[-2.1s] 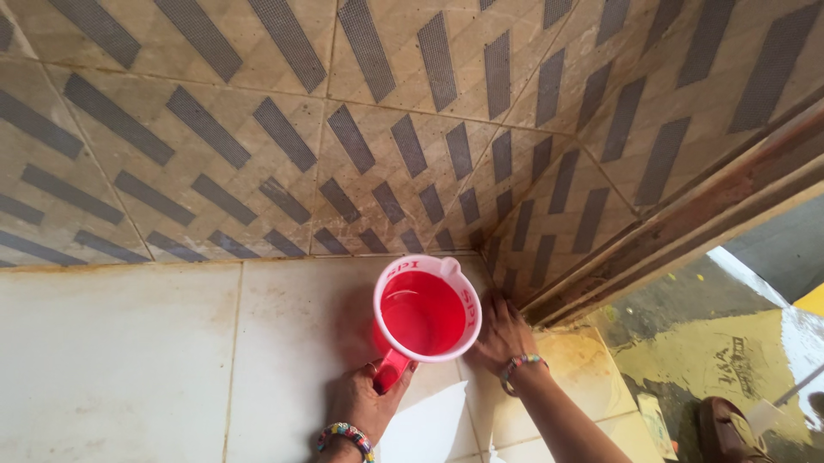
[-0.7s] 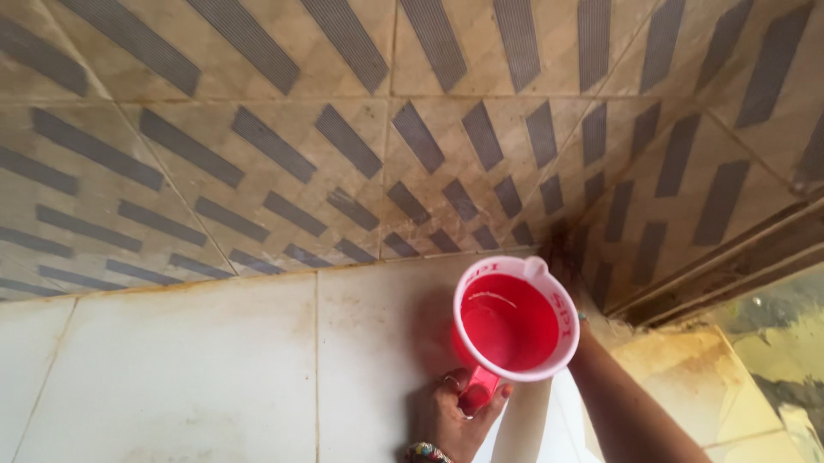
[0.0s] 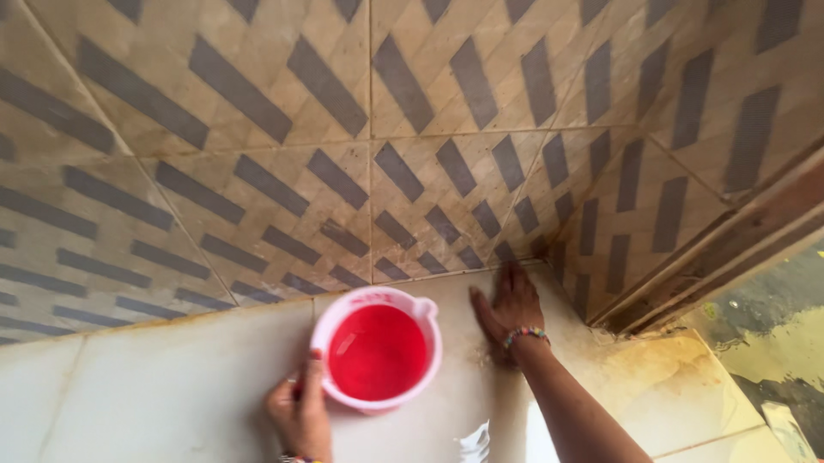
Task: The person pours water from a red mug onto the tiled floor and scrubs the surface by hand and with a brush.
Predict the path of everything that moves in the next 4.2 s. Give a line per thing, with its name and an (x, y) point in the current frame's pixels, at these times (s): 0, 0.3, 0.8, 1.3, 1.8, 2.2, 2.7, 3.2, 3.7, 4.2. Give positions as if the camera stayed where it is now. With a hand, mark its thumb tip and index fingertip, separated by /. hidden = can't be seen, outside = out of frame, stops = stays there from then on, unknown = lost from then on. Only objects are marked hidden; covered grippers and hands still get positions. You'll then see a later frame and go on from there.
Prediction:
red plastic mug with white rim: (377, 351) (331, 322) (328, 315) stops
left hand: (317, 354)/(328, 384) (276, 347)/(293, 367) (377, 412)/(293, 408) (441, 401)/(404, 353) (470, 321)/(447, 280) (483, 309)/(464, 274) (455, 343)/(422, 307) stops
right hand: (473, 288)/(509, 263) (455, 294)/(468, 271) (450, 300)/(459, 272) (433, 358)/(443, 307) (492, 269)/(537, 252) (509, 290)/(541, 262) (507, 280)/(535, 255) (497, 301)/(520, 267) (449, 322)/(458, 285) (460, 302)/(481, 270)

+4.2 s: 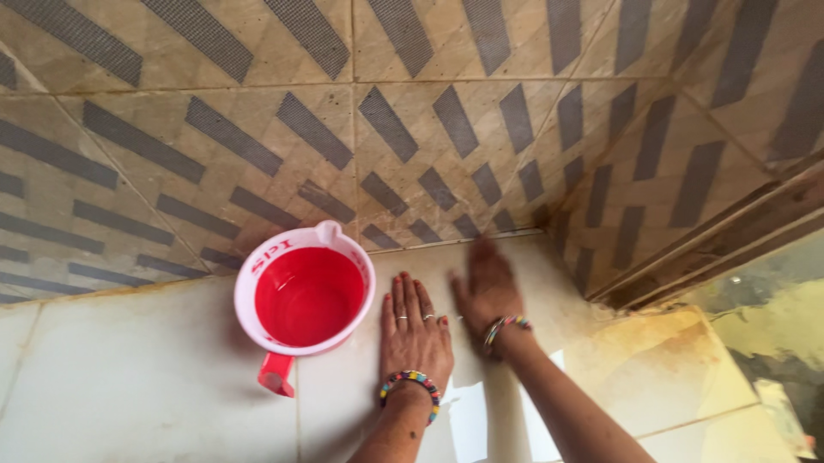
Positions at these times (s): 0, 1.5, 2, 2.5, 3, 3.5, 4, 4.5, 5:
red plastic mug with white rim: (306, 293) (306, 293) (306, 293) (306, 277) (286, 280) (269, 284) (206, 320) (198, 306) (155, 331)
left hand: (442, 317)/(415, 279) (441, 274)/(445, 266) (332, 316)/(292, 247) (292, 280)/(300, 322) (323, 234)/(284, 250) (282, 239)/(252, 265) (208, 266)/(182, 298) (208, 260)/(176, 294) (192, 275)/(155, 300)
right hand: (453, 275)/(476, 241) (452, 286)/(455, 278) (482, 304)/(485, 308) (438, 362)/(504, 342) (397, 293)/(435, 259) (410, 259)/(455, 248) (325, 300)/(346, 258) (291, 291)/(299, 272) (260, 340)/(278, 284)

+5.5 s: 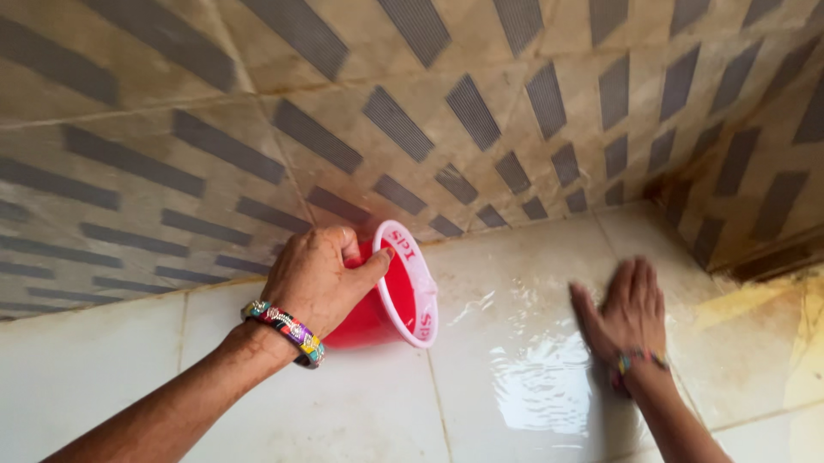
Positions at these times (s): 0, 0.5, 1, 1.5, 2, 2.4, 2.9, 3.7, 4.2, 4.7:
red plastic mug with white rim: (384, 296) (442, 286) (416, 279) (322, 328) (227, 396) (192, 416) (202, 386) (239, 394) (248, 425) (410, 456)
left hand: (386, 256)/(350, 274) (442, 242)/(409, 258) (390, 238)/(375, 271) (288, 271)/(263, 318) (185, 340)/(152, 392) (163, 347)/(131, 399) (168, 332)/(141, 380) (220, 336)/(182, 375) (239, 360)/(197, 395) (370, 374)/(326, 403)
right hand: (575, 286)/(632, 258) (475, 304)/(502, 256) (555, 238)/(593, 219) (392, 305)/(410, 255) (431, 369)/(479, 314) (334, 374)/(358, 309) (467, 265)/(511, 239) (432, 339)/(464, 279) (321, 394)/(330, 332) outside/(673, 411)

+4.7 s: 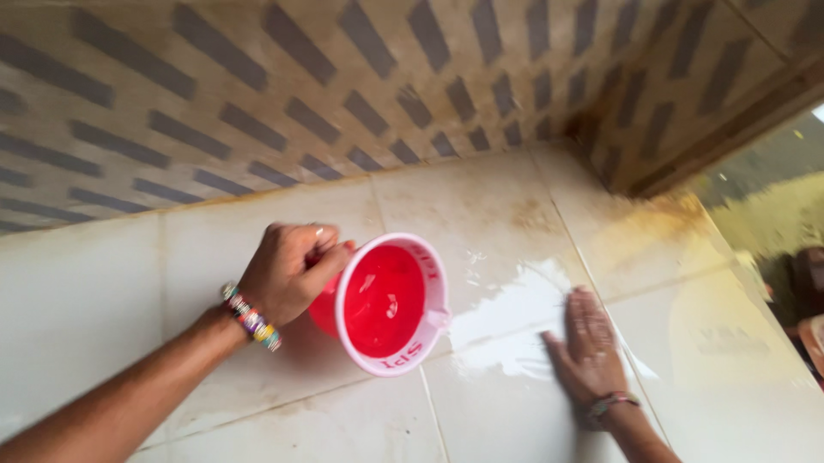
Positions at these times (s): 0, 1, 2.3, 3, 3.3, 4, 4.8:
red plastic mug with white rim: (380, 302) (495, 258) (292, 202) stops
left hand: (345, 247)/(311, 270) (482, 212)/(466, 218) (408, 325)/(408, 308) (401, 233)/(382, 192) (403, 237)/(382, 197) (402, 235)/(382, 195) (391, 226)/(370, 188)
right hand: (546, 336)/(575, 291) (423, 384)/(460, 334) (558, 278)/(603, 261) (412, 204)/(428, 173) (544, 178)/(582, 160) (438, 199)/(459, 164) (402, 195)/(426, 168)

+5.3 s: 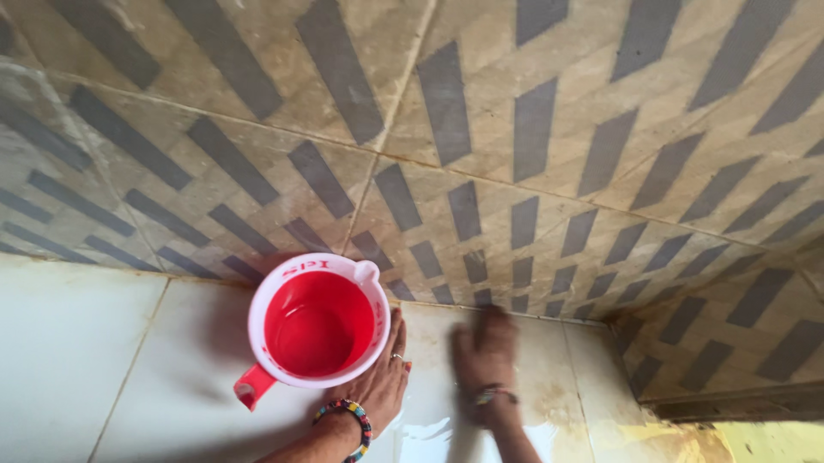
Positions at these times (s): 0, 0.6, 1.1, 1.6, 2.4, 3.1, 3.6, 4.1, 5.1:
red plastic mug with white rim: (319, 323) (319, 323) (319, 323) (319, 323) (319, 323) (319, 323) (337, 326) (355, 318) (497, 391)
left hand: (404, 367)/(395, 321) (407, 366)/(399, 317) (407, 363)/(398, 316) (405, 366)/(401, 316) (356, 428)/(369, 379) (270, 402)/(281, 385) (257, 352)/(229, 309) (272, 309)/(276, 293) outside/(339, 429)
right hand: (460, 327)/(491, 305) (546, 348)/(574, 325) (492, 352)/(521, 327) (567, 346)/(600, 337) (534, 413)/(562, 383) (425, 385)/(458, 349) (419, 345)/(449, 319) (495, 440)/(496, 429) (393, 340)/(435, 317)

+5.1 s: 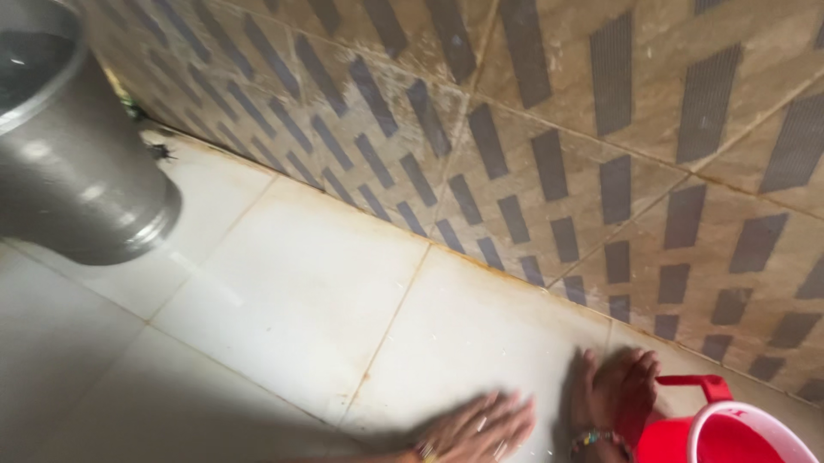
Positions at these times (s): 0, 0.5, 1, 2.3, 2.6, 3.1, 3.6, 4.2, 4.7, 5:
left hand: (519, 461)/(533, 408) (429, 295)/(429, 255) (413, 449)/(435, 398) (301, 231)/(303, 231) (391, 318)/(398, 295) (287, 217)/(270, 184) (255, 164)/(248, 150) (318, 188)/(309, 169) (624, 331)/(606, 290) outside/(652, 422)
right hand: (585, 353)/(636, 346) (515, 309)/(563, 296) (477, 373)/(517, 341) (331, 204)/(332, 187) (434, 303)/(455, 279) (326, 259)/(364, 228) (293, 179)/(288, 175) (331, 207)/(333, 163) (661, 365)/(666, 287) outside/(712, 462)

